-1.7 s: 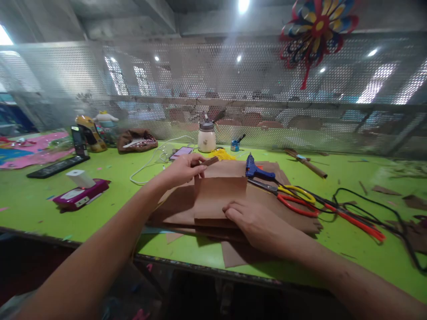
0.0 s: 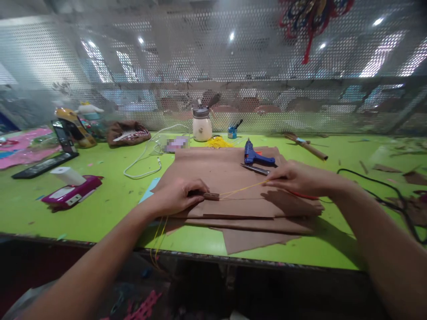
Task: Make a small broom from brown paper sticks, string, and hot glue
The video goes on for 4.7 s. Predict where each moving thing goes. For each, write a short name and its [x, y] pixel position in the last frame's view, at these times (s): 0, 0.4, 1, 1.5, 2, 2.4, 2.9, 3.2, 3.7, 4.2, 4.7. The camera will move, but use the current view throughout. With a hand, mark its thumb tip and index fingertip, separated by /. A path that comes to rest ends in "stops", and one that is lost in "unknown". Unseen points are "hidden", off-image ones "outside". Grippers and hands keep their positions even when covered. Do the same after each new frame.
blue hot glue gun: [255, 157] [255, 157] [255, 157] [247, 156] [256, 149] [269, 147] [247, 185] [243, 186] [243, 186] [241, 186] [243, 183]
left hand: [204, 198]/[211, 196] [202, 197]/[206, 196] [203, 197]/[203, 199] [202, 194]/[200, 198] [202, 195]/[201, 198] [202, 196]/[202, 198] [206, 204]/[208, 202] stops
right hand: [268, 187]/[270, 195] [255, 186]/[249, 181] [227, 217]/[226, 217] [254, 156]/[252, 157] [257, 153]/[258, 152] [268, 162]/[258, 161] [249, 199]/[255, 207] [243, 197]/[253, 207] [245, 197]/[252, 203] [242, 197]/[241, 194] [243, 194]/[240, 195]

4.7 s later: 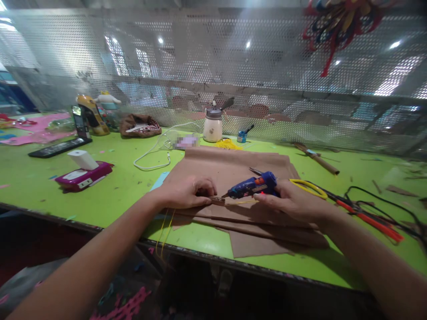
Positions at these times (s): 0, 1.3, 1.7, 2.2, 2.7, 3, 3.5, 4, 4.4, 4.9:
blue hot glue gun: [257, 185] [255, 183] [256, 187] [262, 184] [256, 190] [251, 193] [252, 193] [253, 192] [257, 192] [266, 180]
brown paper sticks: [215, 200] [215, 199] [215, 199] [216, 198] [215, 199] [213, 199] [214, 200] [214, 199] [214, 199] [214, 190]
left hand: [212, 202]/[214, 202] [214, 202]/[214, 202] [212, 202]/[215, 201] [215, 200]/[216, 202] [213, 196]/[211, 201] [214, 197]/[211, 201] [213, 196]/[209, 201] [215, 197]/[211, 201] [214, 196]/[211, 200] [212, 192]/[210, 194]
right hand: [256, 196]/[251, 197] [256, 196]/[262, 207] [256, 197]/[262, 207] [261, 196]/[265, 204] [257, 201]/[250, 200] [252, 203]/[247, 201] [252, 204]/[247, 202] [253, 203]/[248, 203] [256, 203]/[249, 200] [263, 194]/[262, 197]

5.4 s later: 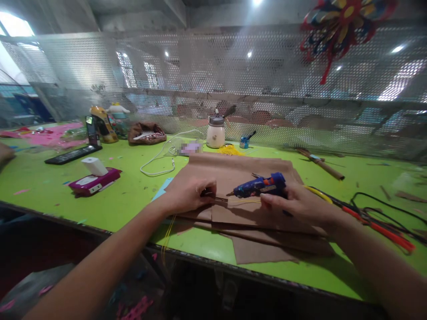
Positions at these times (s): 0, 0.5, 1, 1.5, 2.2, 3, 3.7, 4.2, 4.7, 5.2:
blue hot glue gun: [264, 186] [259, 187] [258, 187] [258, 188] [257, 189] [258, 190] [262, 189] [261, 190] [270, 193] [276, 157]
right hand: [263, 197]/[266, 207] [259, 197]/[268, 209] [258, 197]/[260, 204] [258, 198]/[256, 201] [256, 199]/[251, 201] [257, 200]/[249, 197] [262, 201]/[254, 199] [262, 201]/[255, 199] [271, 204]/[262, 200] [275, 166]/[279, 163]

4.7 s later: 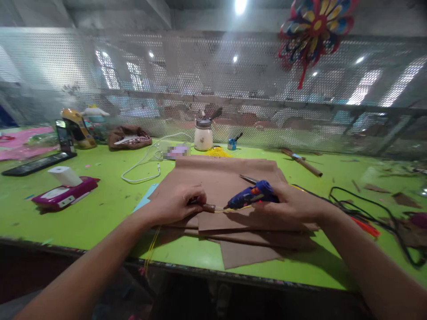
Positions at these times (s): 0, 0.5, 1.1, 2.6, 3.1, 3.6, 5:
blue hot glue gun: [255, 195] [262, 158] [251, 164] [257, 166] stops
small brown paper sheet: [227, 220] [227, 220] [227, 220] [217, 216] [214, 205] [216, 205] [217, 209]
yellow string: [154, 238] [154, 237] [155, 240] [156, 242] [154, 244] [155, 245] [152, 251]
right hand: [256, 206]/[248, 203] [261, 168]/[265, 164] [251, 173]/[249, 172] [229, 213]/[230, 218] [227, 195]/[231, 202] [225, 200]/[228, 206] [219, 201]/[213, 194]

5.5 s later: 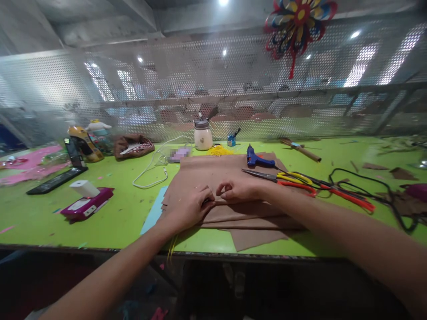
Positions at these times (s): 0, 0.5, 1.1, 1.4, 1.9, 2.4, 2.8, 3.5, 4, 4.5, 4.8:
small brown paper sheet: [222, 203] [226, 203] [228, 202] [228, 201] [229, 201] [230, 200] [229, 199] [230, 198] stops
yellow string: [172, 245] [173, 242] [176, 230] [176, 233] [173, 243] [173, 241] [173, 240] [173, 238] [174, 233] [174, 239] [175, 233]
left hand: [215, 202]/[213, 204] [217, 201]/[216, 204] [218, 199]/[216, 202] [218, 196]/[215, 202] [218, 196]/[217, 195] [220, 201]/[219, 201] [219, 198]/[217, 200] [220, 198]/[215, 198] [219, 198]/[214, 199] [218, 196]/[218, 199] [218, 194]/[219, 196]
right hand: [225, 198]/[217, 196] [239, 196]/[232, 195] [242, 201]/[243, 207] [242, 197]/[240, 203] [242, 197]/[239, 198] [245, 202]/[241, 201] [245, 195]/[242, 196] [247, 195]/[247, 200] [246, 196]/[246, 201] [246, 193]/[241, 194] [246, 192]/[245, 197]

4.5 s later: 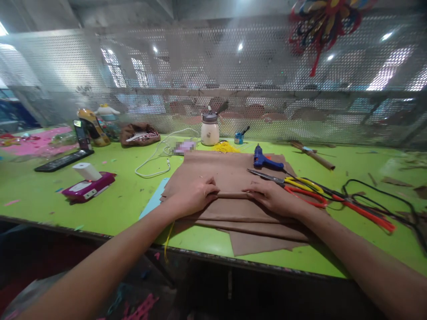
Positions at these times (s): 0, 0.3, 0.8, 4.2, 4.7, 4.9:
small brown paper sheet: [232, 195] [232, 194] [234, 194] [232, 180] [238, 175] [237, 181]
yellow string: [169, 233] [171, 227] [173, 223] hidden [178, 218] [178, 221]
right hand: [249, 194]/[243, 194] [249, 194]/[248, 198] [252, 195]/[254, 199] [248, 182]/[248, 182] [250, 184]/[250, 181] [249, 188]/[248, 182]

